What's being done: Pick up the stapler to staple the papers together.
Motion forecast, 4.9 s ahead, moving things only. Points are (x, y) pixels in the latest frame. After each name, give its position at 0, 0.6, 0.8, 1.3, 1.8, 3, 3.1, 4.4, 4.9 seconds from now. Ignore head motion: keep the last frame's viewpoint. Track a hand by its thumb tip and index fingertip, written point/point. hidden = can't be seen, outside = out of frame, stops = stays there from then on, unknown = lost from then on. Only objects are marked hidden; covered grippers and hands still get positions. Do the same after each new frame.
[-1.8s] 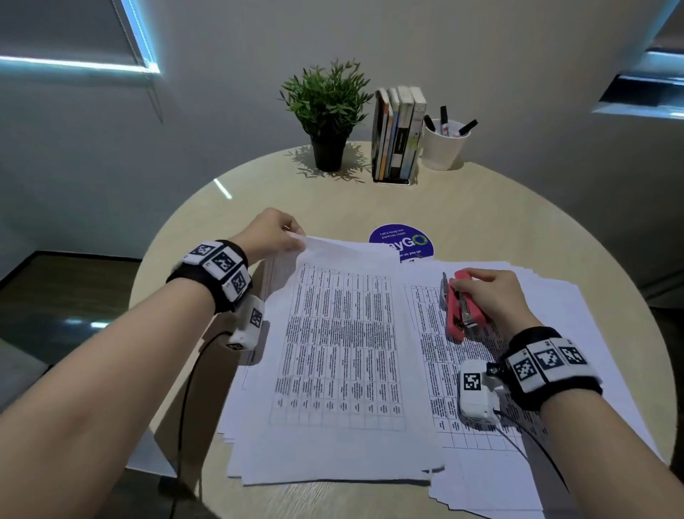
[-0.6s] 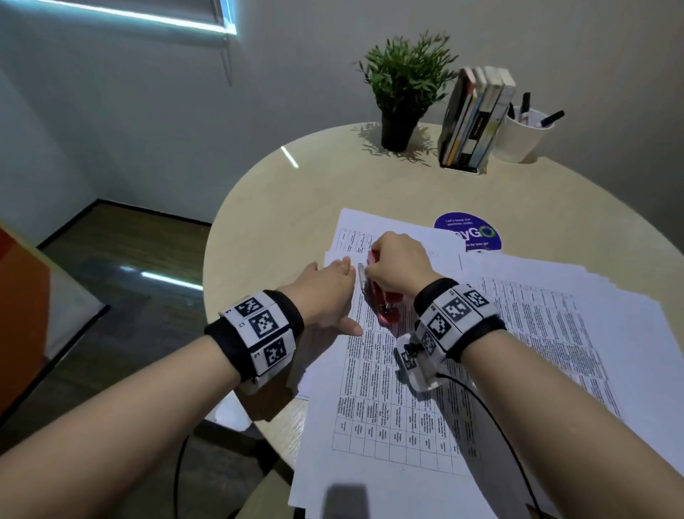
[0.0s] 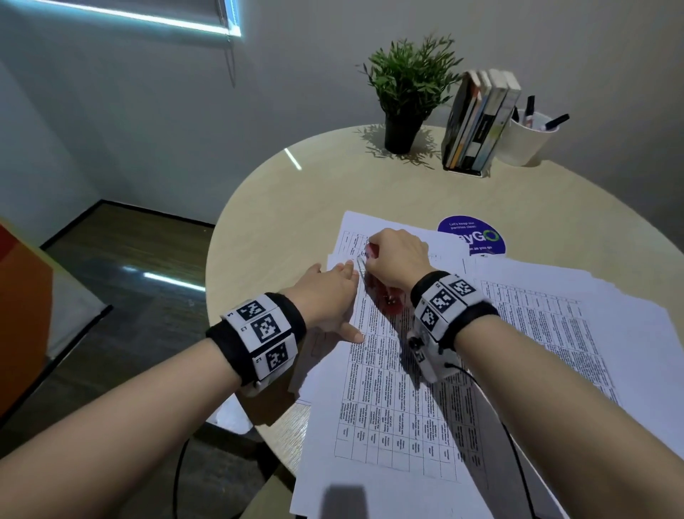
red stapler: (384, 289) (463, 274) (516, 291) (562, 304) (649, 279) (534, 313) (533, 312) (392, 303) (385, 292)
set of printed papers: (401, 385) (413, 376) (419, 371) (390, 308) (511, 331) (599, 367) stops
set of printed papers: (363, 227) (363, 227) (363, 227) (363, 227) (363, 227) (410, 320) (411, 330) (390, 392) (391, 379)
left hand: (364, 339)/(356, 265) (359, 298)/(357, 246) (351, 282)/(345, 264) (332, 247)/(328, 242) (431, 261)/(430, 254) (368, 228)/(370, 220) (372, 231)/(366, 225) (364, 337)/(361, 266) (359, 341)/(357, 266)
right hand: (370, 255)/(374, 260) (465, 247)/(456, 249) (519, 270)/(511, 266) (567, 278)/(572, 263) (652, 242)/(656, 225) (531, 288)/(526, 287) (530, 290)/(526, 288) (381, 270)/(385, 272) (378, 263)/(382, 269)

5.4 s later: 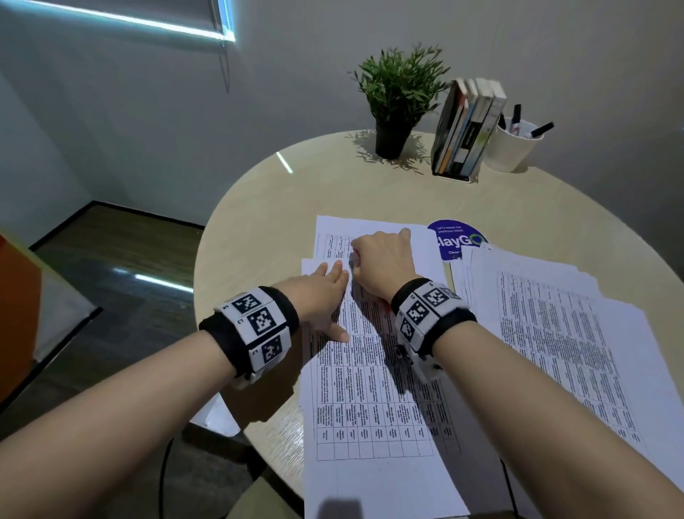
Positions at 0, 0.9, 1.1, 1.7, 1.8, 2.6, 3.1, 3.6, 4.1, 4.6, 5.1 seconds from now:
red stapler: (394, 285) (435, 269) (493, 272) (583, 281) (609, 277) (550, 304) (526, 307) (477, 301) (401, 303) (390, 298) (404, 276)
set of printed papers: (374, 380) (383, 364) (384, 366) (374, 303) (379, 296) (540, 359) stops
set of printed papers: (342, 235) (342, 235) (342, 235) (367, 275) (370, 280) (392, 314) (391, 352) (386, 378) (381, 387) stops
left hand: (347, 341)/(346, 267) (340, 305)/(329, 252) (327, 290)/(322, 272) (316, 229)/(320, 218) (321, 220)/(330, 208) (383, 256)/(359, 220) (374, 248)/(373, 245) (367, 310)/(358, 277) (364, 338)/(363, 272) (363, 339)/(365, 269) (365, 328)/(353, 283)
right hand: (355, 254)/(360, 259) (431, 246)/(425, 238) (491, 250)/(493, 236) (590, 253)/(597, 237) (615, 248)/(628, 229) (549, 279)/(554, 264) (524, 285)/(527, 275) (468, 276)/(464, 264) (392, 277)/(390, 280) (386, 272)/(393, 279) (402, 253)/(400, 257)

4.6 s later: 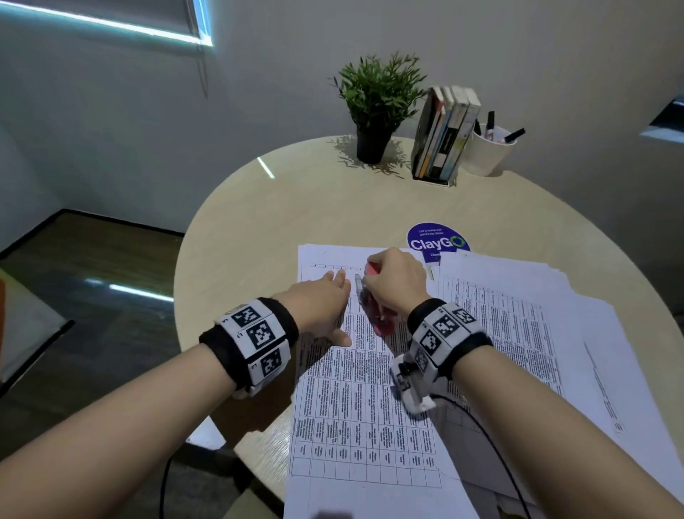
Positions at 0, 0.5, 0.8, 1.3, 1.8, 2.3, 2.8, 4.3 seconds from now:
red stapler: (375, 302) (388, 279) (441, 281) (504, 273) (580, 249) (581, 268) (501, 261) (340, 265)
set of printed papers: (366, 391) (366, 388) (370, 382) (360, 352) (380, 277) (517, 359) stops
set of printed papers: hidden hidden hidden hidden (363, 432) (363, 432) (366, 364) (363, 378)
left hand: (349, 343)/(349, 273) (351, 332)/(338, 287) (345, 314)/(326, 278) (326, 280)/(329, 258) (312, 215)/(319, 211) (426, 274)/(415, 249) (315, 264)/(314, 258) (337, 334)/(317, 292)
right hand: (371, 275)/(378, 282) (386, 256)/(383, 260) (439, 257)/(432, 249) (509, 249)/(515, 238) (584, 220)/(596, 205) (585, 234)/(587, 220) (504, 235)/(511, 218) (335, 254)/(341, 264)

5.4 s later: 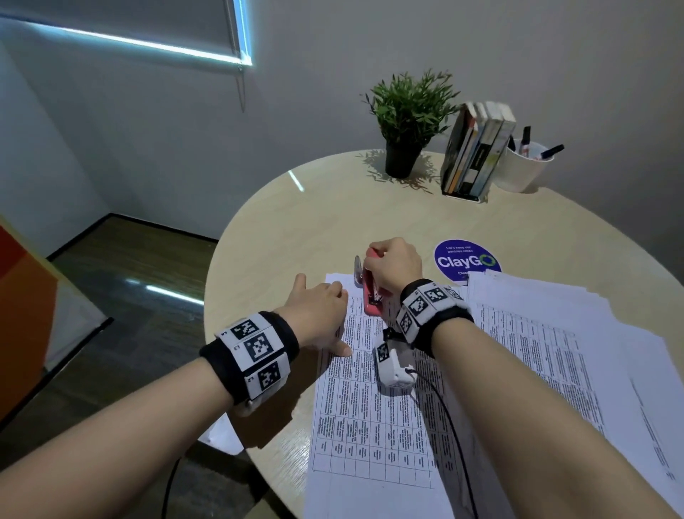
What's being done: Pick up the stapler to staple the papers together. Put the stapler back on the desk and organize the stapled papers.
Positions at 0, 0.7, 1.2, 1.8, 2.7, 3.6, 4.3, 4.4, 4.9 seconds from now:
red stapler: (372, 282) (494, 295) (578, 301) (668, 287) (272, 303) (166, 338) (152, 333) (153, 332) (179, 344)
set of printed papers: (383, 396) (376, 382) (353, 328) (491, 366) (539, 360) stops
left hand: (356, 352)/(339, 305) (352, 299)/(344, 280) (324, 288)/(334, 278) (470, 321)/(475, 310) (255, 311)/(262, 277) (145, 352)/(151, 325) (147, 350)/(138, 335) (145, 347)/(137, 332) (169, 360)/(165, 350)
right hand: (371, 261)/(367, 267) (496, 265)/(502, 249) (590, 271)/(605, 251) outside (252, 278)/(259, 267) (148, 323)/(150, 325) (150, 325)/(173, 329) (151, 322)/(174, 328) (189, 338)/(195, 350)

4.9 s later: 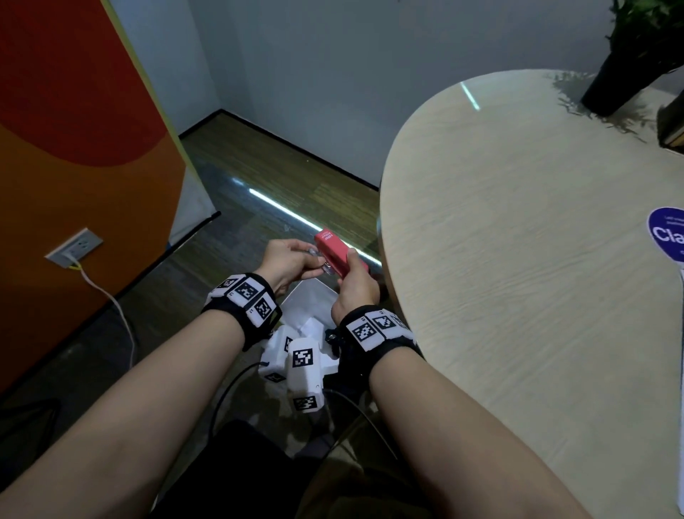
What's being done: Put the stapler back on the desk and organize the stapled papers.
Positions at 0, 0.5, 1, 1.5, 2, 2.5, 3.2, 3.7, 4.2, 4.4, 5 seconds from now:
red stapler: (332, 253) (336, 268) (341, 276) (352, 285) (346, 279) (333, 267) (387, 117) (590, 155) (567, 156) (574, 156) (602, 171)
left hand: (321, 265)/(318, 254) (325, 282)/(320, 274) (312, 274)/(315, 274) (317, 281)/(319, 284) (337, 293)/(336, 288) (319, 258)/(304, 273) (379, 98)/(366, 116) (490, 237)/(470, 194) (477, 242)/(461, 204) (479, 242)/(464, 203) outside/(681, 279)
right hand: (346, 249)/(343, 262) (354, 270)/(340, 277) (358, 268)/(339, 278) (373, 281)/(349, 294) (360, 281)/(346, 287) (327, 261)/(342, 272) (369, 120)/(377, 133) (584, 156)/(572, 171) (577, 155)/(570, 171) (595, 147)/(588, 167) outside

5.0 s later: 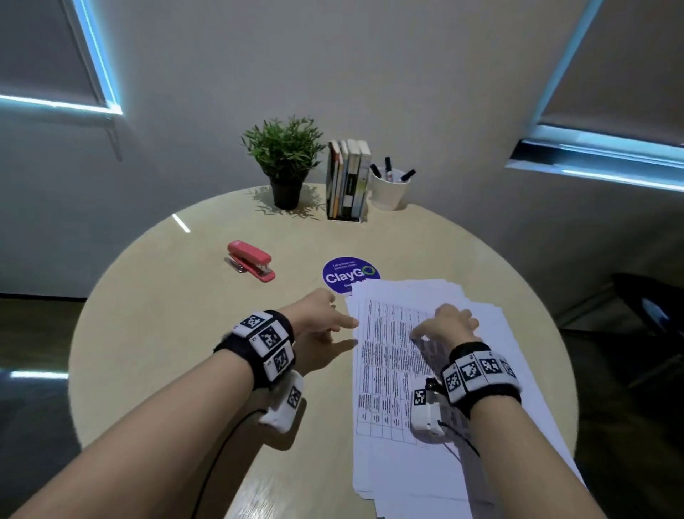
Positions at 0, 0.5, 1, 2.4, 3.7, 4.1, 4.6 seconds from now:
set of printed papers: (411, 375) (405, 382) (401, 321) (379, 214) (365, 279) (369, 278) (365, 236)
left hand: (353, 324)/(335, 307) (378, 325)/(381, 319) (373, 273)/(376, 264) (358, 207)/(345, 203) (304, 254)/(297, 236) (306, 255)/(300, 237) (323, 200)/(320, 206)
right hand: (413, 340)/(437, 322) (410, 336)/(433, 319) (459, 305)/(454, 293) (437, 281)/(430, 279) (457, 274)/(466, 254) (457, 270)/(464, 248) (417, 218)/(414, 190)

